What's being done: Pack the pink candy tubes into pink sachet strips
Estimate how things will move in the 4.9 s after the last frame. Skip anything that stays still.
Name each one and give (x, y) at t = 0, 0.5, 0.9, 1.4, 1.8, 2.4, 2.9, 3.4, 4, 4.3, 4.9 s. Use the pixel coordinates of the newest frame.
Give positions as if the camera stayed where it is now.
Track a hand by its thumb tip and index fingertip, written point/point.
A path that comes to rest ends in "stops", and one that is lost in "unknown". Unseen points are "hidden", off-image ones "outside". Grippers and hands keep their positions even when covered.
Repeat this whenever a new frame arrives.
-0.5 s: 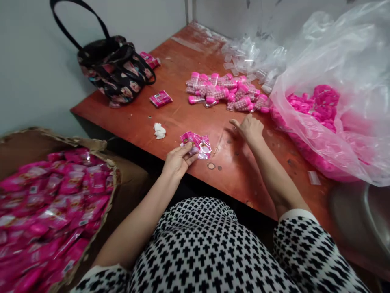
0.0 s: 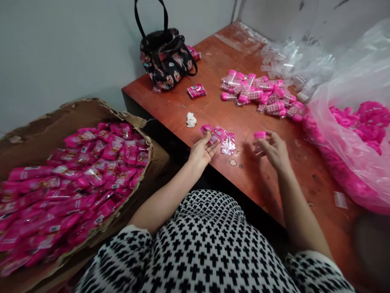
pink printed sachet: (208, 133) (214, 136) (218, 135) (226, 132) (222, 133) (144, 132) hidden hidden hidden hidden hidden
pink-capped candy tube: (260, 142) (226, 152) (225, 152) (228, 150) (225, 150) hidden hidden hidden hidden hidden hidden
pink printed sachet: hidden hidden hidden hidden hidden (221, 135) (219, 135) (224, 135) (218, 135) (213, 135) (215, 137)
pink-capped candy tube: hidden hidden hidden hidden hidden (276, 108) (276, 108) (276, 108) (276, 103) (272, 110) (251, 147)
left hand: (211, 131)/(210, 135) (217, 133)/(216, 137) (223, 134)/(222, 139) (231, 142)/(227, 146) (229, 141)/(227, 146) (151, 135)/(167, 133) (217, 138)/(218, 136) (226, 140)/(223, 139) (224, 139)/(218, 143) (216, 135)/(215, 139) (216, 137)/(215, 141)
right hand: (259, 139)/(260, 134) (227, 152)/(231, 148) (227, 151)/(230, 148) (229, 152)/(233, 150) (229, 155)/(232, 150) (234, 145)/(236, 148) (229, 141)/(231, 144) (227, 138)/(230, 131) (271, 102)/(285, 100) (264, 116)/(272, 108) (253, 146)/(257, 144)

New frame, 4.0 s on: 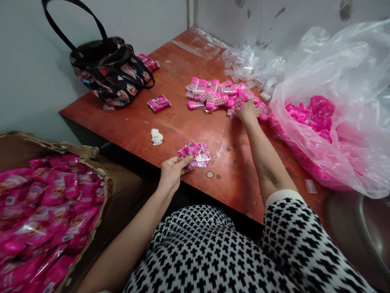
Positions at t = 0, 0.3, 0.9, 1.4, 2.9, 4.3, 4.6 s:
pink-capped candy tube: (243, 107) (240, 115) (226, 156) (203, 172) (200, 170) hidden hidden
left hand: (193, 156)/(189, 160) (184, 153)/(184, 157) (185, 155)/(185, 159) (186, 155)/(188, 158) (199, 161)/(197, 163) (187, 155)/(189, 150) (190, 157)/(193, 153)
right hand: (238, 107)/(250, 103) (233, 121)/(240, 112) (228, 155)/(232, 151) (203, 174)/(209, 169) (199, 175)/(204, 171) (199, 159)/(202, 161) (195, 152)/(201, 144)

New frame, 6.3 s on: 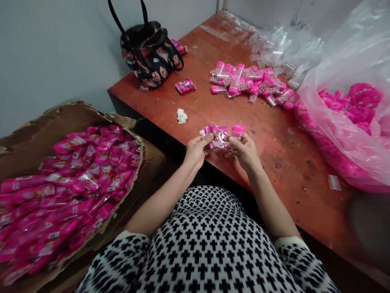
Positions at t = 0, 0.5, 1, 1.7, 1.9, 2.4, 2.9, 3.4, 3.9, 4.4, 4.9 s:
pink printed sachet: (208, 134) (206, 133) (211, 132) (216, 132) (215, 132) (214, 133) (214, 136) (181, 138) hidden hidden hidden
pink-capped candy tube: (236, 137) (220, 152) (219, 148) (222, 148) (221, 147) (219, 147) (219, 149) hidden hidden hidden hidden
pink printed sachet: hidden hidden hidden hidden hidden hidden hidden hidden (212, 131) (219, 128) (213, 130)
left hand: (214, 133)/(210, 140) (208, 131)/(205, 137) (217, 133)/(214, 134) (225, 140)/(223, 144) (223, 140)/(221, 145) (221, 143)/(219, 149) (223, 142)/(220, 145) (180, 144)/(189, 147) (209, 135)/(211, 130) (211, 133)/(212, 129) (222, 133)/(217, 137)
right hand: (228, 139)/(231, 136) (217, 154)/(218, 154) (215, 152)/(218, 152) (218, 150)/(219, 151) (217, 151)/(219, 153) (215, 153)/(217, 155) (220, 151)/(223, 148) (206, 158)/(213, 151) (220, 142)/(223, 146) (215, 128)/(220, 122) (256, 97)/(257, 97)

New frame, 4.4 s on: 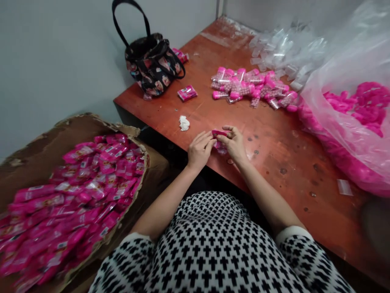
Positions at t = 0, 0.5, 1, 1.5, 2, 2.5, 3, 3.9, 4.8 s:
pink printed sachet: (220, 134) (214, 137) (204, 135) (203, 131) (205, 134) (204, 137) (206, 140) (213, 138) (215, 143)
pink-capped candy tube: hidden hidden hidden (249, 132) (249, 132) (257, 142) (227, 158) (220, 157) (219, 157)
heap of pink-capped candy tubes: (252, 86) (252, 86) (240, 86) (235, 91) stops
left hand: (212, 140)/(213, 136) (223, 140)/(219, 143) (210, 136)/(205, 141) (209, 134)/(205, 137) (208, 133)/(206, 137) (206, 141)/(206, 142) (207, 141)/(208, 144) (219, 145)/(219, 148) (221, 152)/(221, 154)
right hand: (215, 135)/(221, 128) (256, 102)/(257, 101) (265, 88)/(269, 85) (265, 102)/(269, 95) (277, 116)/(281, 116) (261, 146)/(262, 142) (226, 160)/(229, 157) (218, 159)/(222, 157) (220, 154)/(225, 154)

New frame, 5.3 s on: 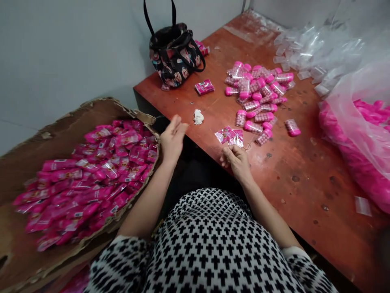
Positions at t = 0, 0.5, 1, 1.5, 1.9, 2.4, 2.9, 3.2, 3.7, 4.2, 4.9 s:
pink printed sachet: (227, 134) (227, 134) (227, 133) (225, 132) (224, 131) (235, 138) (222, 132) (224, 135) (222, 135) (226, 132) (234, 133)
pink-capped candy tube: (292, 128) (292, 128) (292, 128) (292, 128) (292, 128) (292, 128) (293, 132) (254, 150) (236, 152) stops
left hand: (184, 121)/(178, 113) (211, 128)/(209, 117) (223, 138)/(226, 136) (223, 136)/(220, 136) (224, 135)/(222, 139) (235, 142)/(230, 145) (222, 132)/(222, 135) (223, 134)/(224, 136) (224, 134)/(225, 138) (231, 134)/(229, 140) (241, 141)/(236, 146)
right hand: (224, 148)/(225, 155) (236, 151)/(237, 159) (233, 141)/(236, 138) (221, 134)/(228, 127) (229, 130)/(233, 123) (269, 122)/(264, 118) (298, 137)/(297, 135) (261, 152)/(254, 151) (240, 154)/(235, 151) stops

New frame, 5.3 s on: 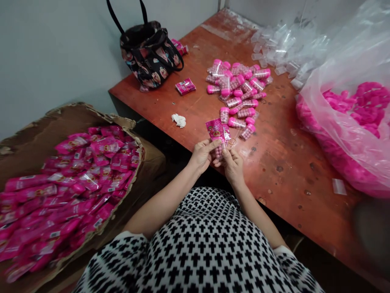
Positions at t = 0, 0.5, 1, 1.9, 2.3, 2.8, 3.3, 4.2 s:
pink printed sachet: (215, 130) (212, 133) (215, 131) (219, 133) (216, 134) (211, 136) (214, 139) hidden
left hand: (223, 141)/(219, 144) (223, 141)/(219, 146) (219, 139)/(220, 146) (223, 144)/(221, 147) (223, 142)/(221, 147) (221, 143)/(217, 150) (221, 147)/(218, 154) (188, 121)/(185, 116)

